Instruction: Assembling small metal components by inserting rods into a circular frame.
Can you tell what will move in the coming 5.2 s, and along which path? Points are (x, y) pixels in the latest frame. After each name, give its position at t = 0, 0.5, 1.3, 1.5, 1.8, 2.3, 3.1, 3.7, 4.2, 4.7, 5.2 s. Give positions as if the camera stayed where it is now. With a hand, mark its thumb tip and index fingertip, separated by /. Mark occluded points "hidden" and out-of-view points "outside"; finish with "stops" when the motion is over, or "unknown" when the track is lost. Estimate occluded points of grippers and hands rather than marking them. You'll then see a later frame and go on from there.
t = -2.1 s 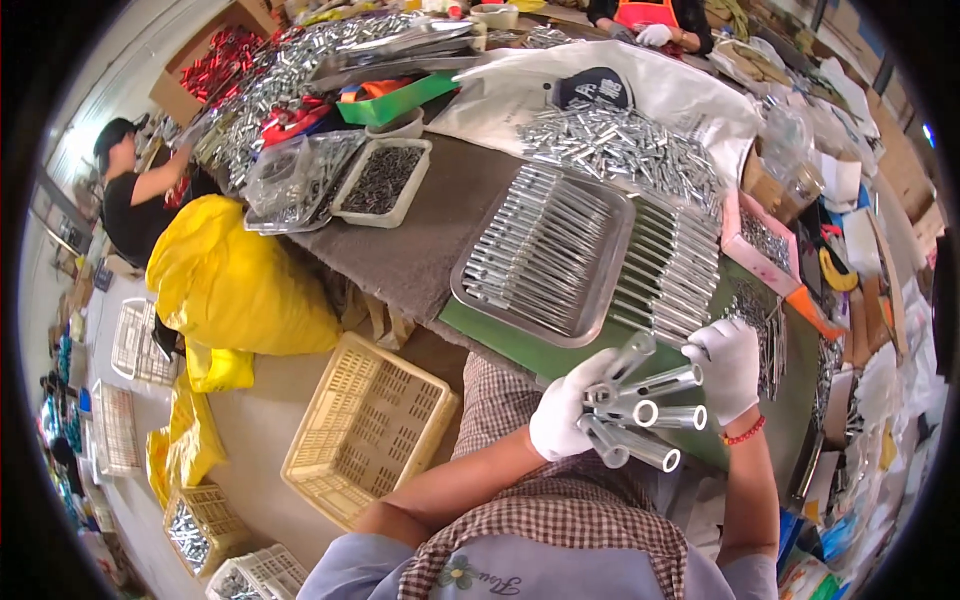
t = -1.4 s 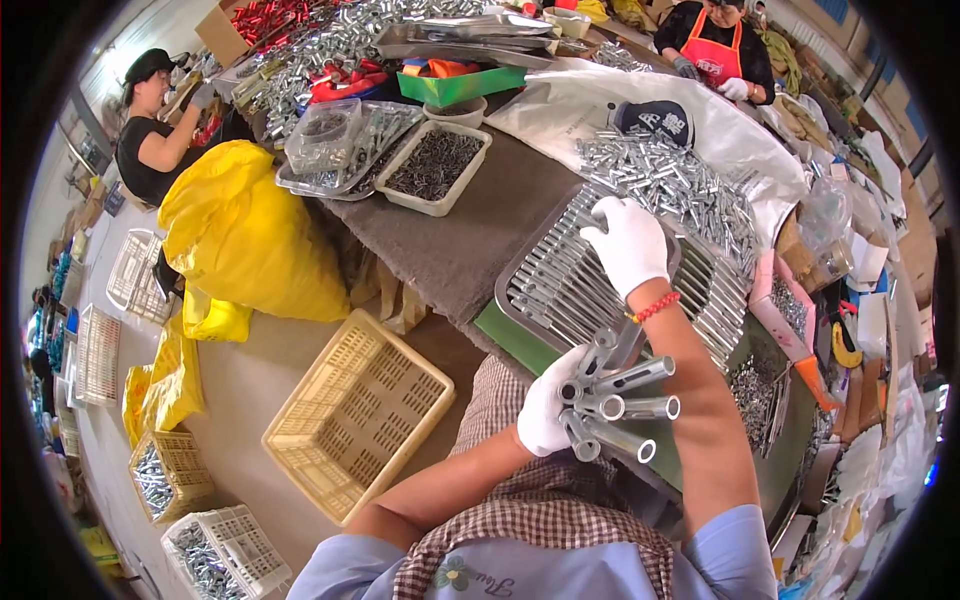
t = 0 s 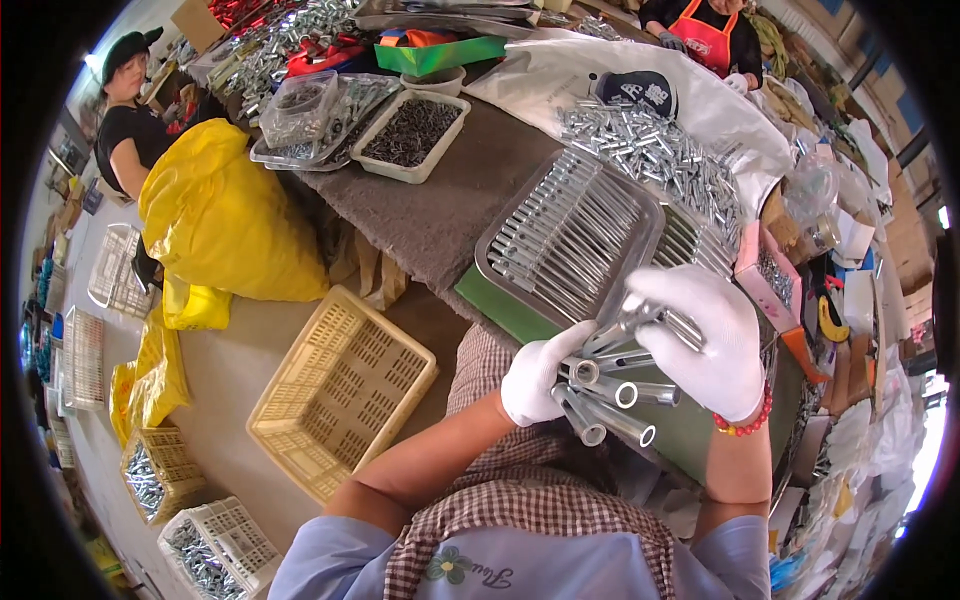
bundle of silver metal tubes: (603, 384) (604, 374) (598, 369) (597, 371) (595, 373) (599, 378) (568, 392) (574, 382) (582, 373) (615, 360) (588, 370)
silver rod with thick end: (642, 312) (618, 297) (602, 304) (599, 307) (600, 308) (607, 316) (579, 328) (582, 317) (598, 318) hidden hidden
silver rod and sleeve piece: hidden (594, 186) (783, 281) (720, 302) (696, 312) (694, 313) (676, 346) hidden hidden hidden hidden
silver rod with thick end: hidden hidden hidden hidden hidden hidden hidden hidden (594, 178) (602, 179) (770, 270)
left hand: (589, 390)/(585, 321) (593, 382)/(585, 320) (582, 352)/(583, 324) (595, 387)/(590, 316) (598, 384)/(592, 325) (595, 394)/(579, 319) (582, 375)/(586, 341) (596, 387)/(567, 345) (581, 381)/(586, 343) (603, 378)/(586, 326) (569, 348)/(577, 342)
right hand: (646, 328)/(632, 278) (583, 187)/(588, 177) (782, 274)/(789, 233) (717, 310)/(730, 268) (691, 323)/(705, 284) (692, 322)/(706, 283) (704, 347)/(698, 319) (731, 286)/(733, 273) (587, 180)/(594, 176) (595, 183)/(604, 176) (787, 259)/(813, 189)

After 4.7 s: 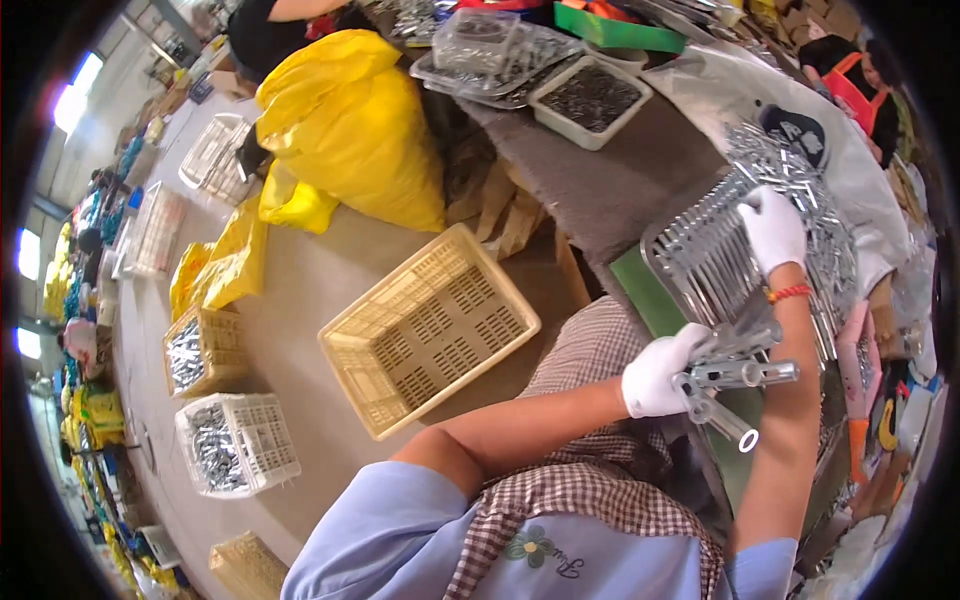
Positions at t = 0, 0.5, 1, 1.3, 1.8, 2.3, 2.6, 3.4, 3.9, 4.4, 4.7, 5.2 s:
bundle of silver metal tubes: (720, 382) (691, 384) (692, 387) (690, 386) (690, 386) (700, 376) (707, 373) (704, 376) (704, 379) (703, 379) (706, 380) (711, 376)
silver rod with thick end: (749, 206) (878, 347) (813, 358) (796, 362) (750, 374) (755, 367) (755, 365) hidden hidden hidden hidden hidden
silver rod with thick end: hidden hidden hidden hidden hidden (740, 186) (807, 217) (793, 360) (782, 368) (788, 355) stops
thin wire tool with loop: hidden hidden hidden hidden hidden hidden hidden hidden (804, 389) (803, 369) stops
left hand: (704, 397)/(706, 341) (683, 357)/(688, 354) (677, 325)/(689, 355) (684, 388)/(689, 352) (683, 391)/(688, 350) (689, 372)/(693, 340) (687, 346)/(694, 354) (692, 393)/(695, 332) (690, 388)/(696, 349) (692, 397)/(698, 342) (697, 396)/(699, 340) (701, 393)/(701, 343)
right hand: (742, 207)/(750, 203) (894, 343)/(925, 289) (796, 370)/(844, 309) (784, 374)/(817, 319) (774, 218)/(773, 206) (732, 194)/(741, 186) (813, 202)/(806, 178) (776, 371)/(795, 338) (776, 375)/(786, 346) (762, 386)/(772, 358) (763, 371)/(764, 334) (766, 374)/(769, 331)

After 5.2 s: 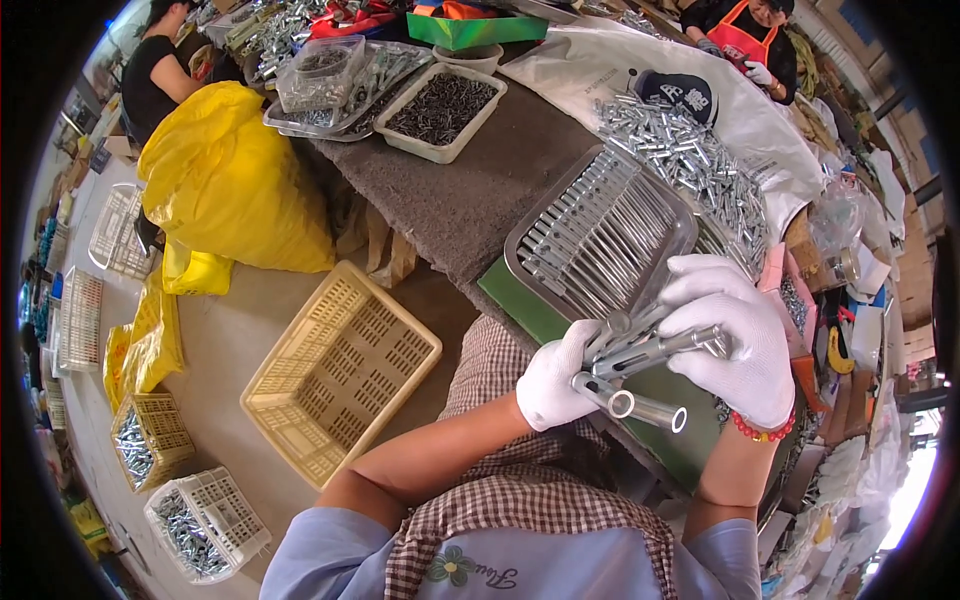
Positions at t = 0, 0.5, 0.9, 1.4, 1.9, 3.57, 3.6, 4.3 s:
bundle of silver metal tubes: (624, 367) (620, 363) (636, 368) (629, 374) (631, 381) (618, 330) stops
silver rod with thick end: (690, 339) (678, 332) (789, 293) (671, 329) (669, 340) hidden hidden hidden
silver rod with thick end: hidden hidden hidden hidden hidden (711, 384) (711, 384) (670, 388)
thin wire tool with loop: (717, 346) hidden hidden hidden hidden hidden hidden (706, 400)
left hand: (617, 386)/(605, 337) (613, 383)/(599, 329) (618, 386)/(609, 331) (619, 388)/(615, 336) (615, 389)/(615, 340) (619, 369)/(601, 316) (621, 369)/(602, 316) (619, 368)/(597, 309)
right hand: (676, 365)/(668, 323) (670, 362)/(658, 303) (807, 293)/(796, 252) (655, 342)/(656, 306) (650, 366)/(630, 308) (688, 395)/(740, 326) (686, 393)/(732, 327) (665, 398)/(666, 367)

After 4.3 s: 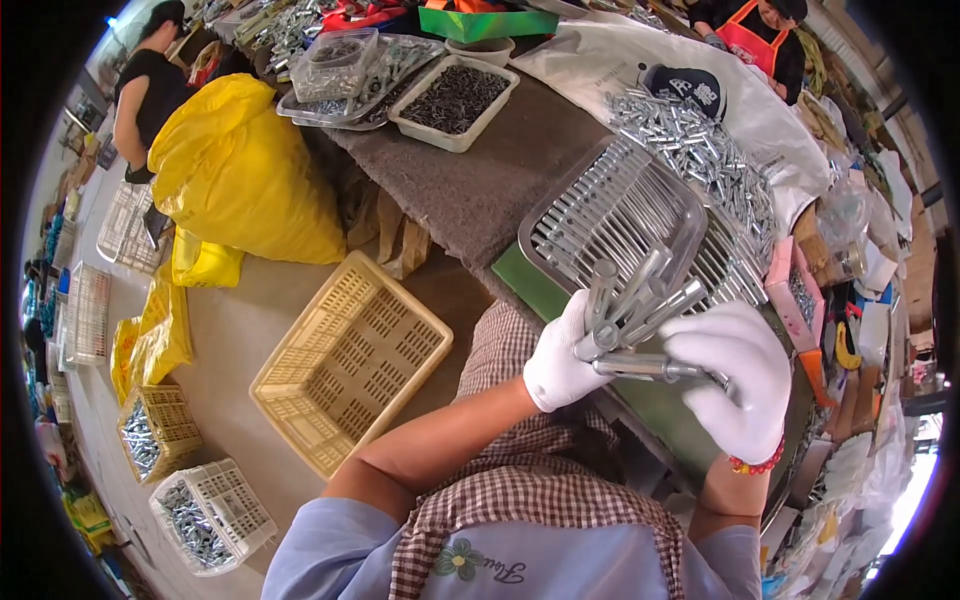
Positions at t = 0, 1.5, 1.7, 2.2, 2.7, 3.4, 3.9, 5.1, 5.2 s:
bundle of silver metal tubes: (631, 315) (656, 369) (667, 369) (686, 368) (695, 371) (717, 386) (719, 398) (743, 414) (743, 415)
silver rod with thick end: (684, 369) (737, 406) (812, 433) (740, 440) (749, 447) hidden hidden hidden hidden
left hand: (631, 355)/(610, 295) (652, 399)/(636, 336) (651, 399)/(640, 336) (648, 391)/(650, 339) (654, 391)/(661, 347) (692, 405)/(690, 356) (686, 406)/(672, 376) (687, 430)/(714, 381) (690, 439)/(724, 382)
right hand: (679, 379)/(680, 348) (711, 412)/(768, 337) (823, 432)/(887, 372) (720, 434)/(747, 404) (726, 444)/(754, 432) (763, 424)/(791, 395) (809, 418)/(804, 403) (713, 402)/(777, 372) (709, 407)/(767, 372)

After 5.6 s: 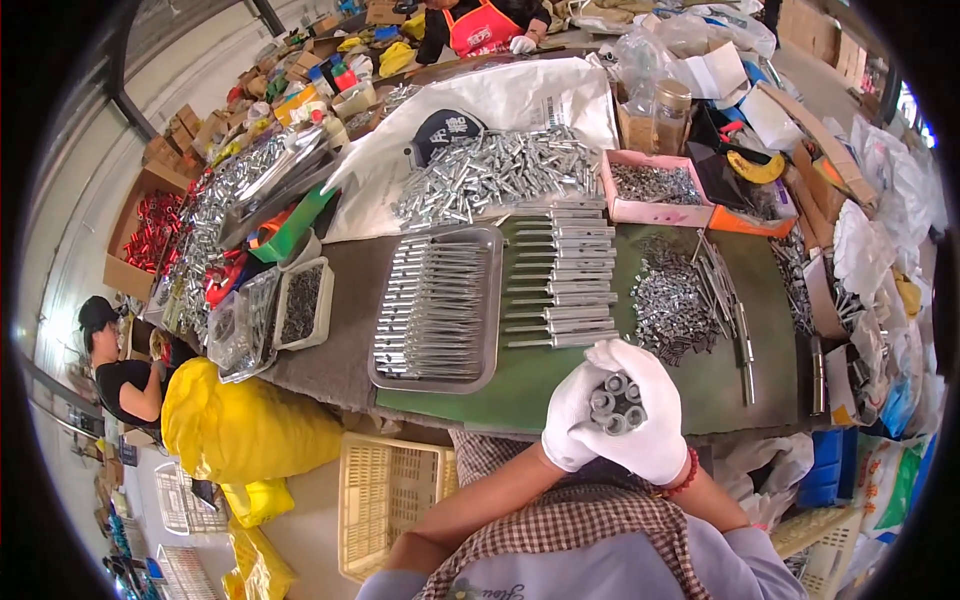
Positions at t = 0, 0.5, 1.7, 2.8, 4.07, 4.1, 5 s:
bundle of silver metal tubes: (617, 403) (562, 213) stops
silver rod and sleeve piece: (746, 354) (746, 354) (758, 336) (761, 333) (669, 407) (664, 410) (306, 423)
left hand: (629, 413)/(617, 371) (577, 254)/(584, 230) (604, 283)/(581, 222) (716, 374)/(721, 356) (642, 370)/(656, 326) (640, 372)/(655, 328) (297, 451)/(296, 410)
right hand: (583, 429)/(614, 342) (722, 383)/(742, 343) (745, 371)/(751, 355) (749, 352)/(756, 358) (698, 388)/(694, 382) (698, 389)/(694, 383) (801, 351)/(816, 332)

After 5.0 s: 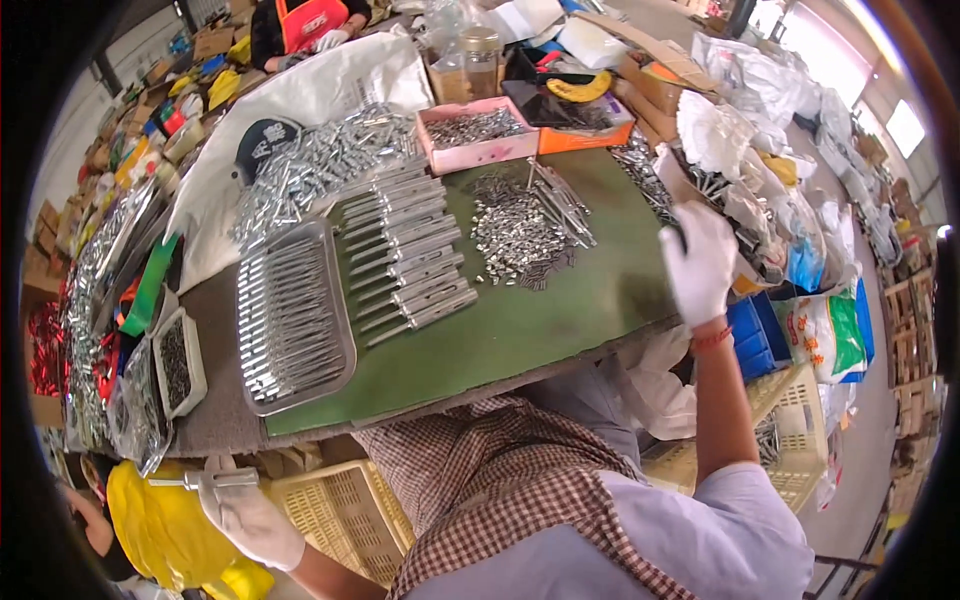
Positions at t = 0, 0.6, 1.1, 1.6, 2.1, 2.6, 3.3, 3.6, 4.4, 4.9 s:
silver rod and sleeve piece: (210, 480) (249, 461) (242, 477) (260, 502) (277, 447) (266, 427) (242, 442) (241, 452) (562, 328) (585, 279)
small white rag: (674, 240) (472, 354) (746, 227) hidden hidden hidden hidden hidden hidden hidden
left hand: (216, 512)/(198, 471) (254, 478)/(202, 461) (248, 482)/(207, 482) (279, 501)/(240, 491) (284, 447)/(274, 447) (271, 438)/(264, 443) (256, 446)/(246, 438) (257, 450)/(252, 443) (569, 338)/(565, 325) (591, 294)/(584, 273)
right hand: (672, 234)/(682, 211) (491, 375)/(474, 360) (752, 226)/(754, 201) (357, 327)/(334, 319) (394, 442)/(375, 440) (424, 442)/(415, 432) (434, 435)/(431, 428) (437, 434)/(430, 426) (573, 322)/(574, 309) (672, 223)/(711, 160)

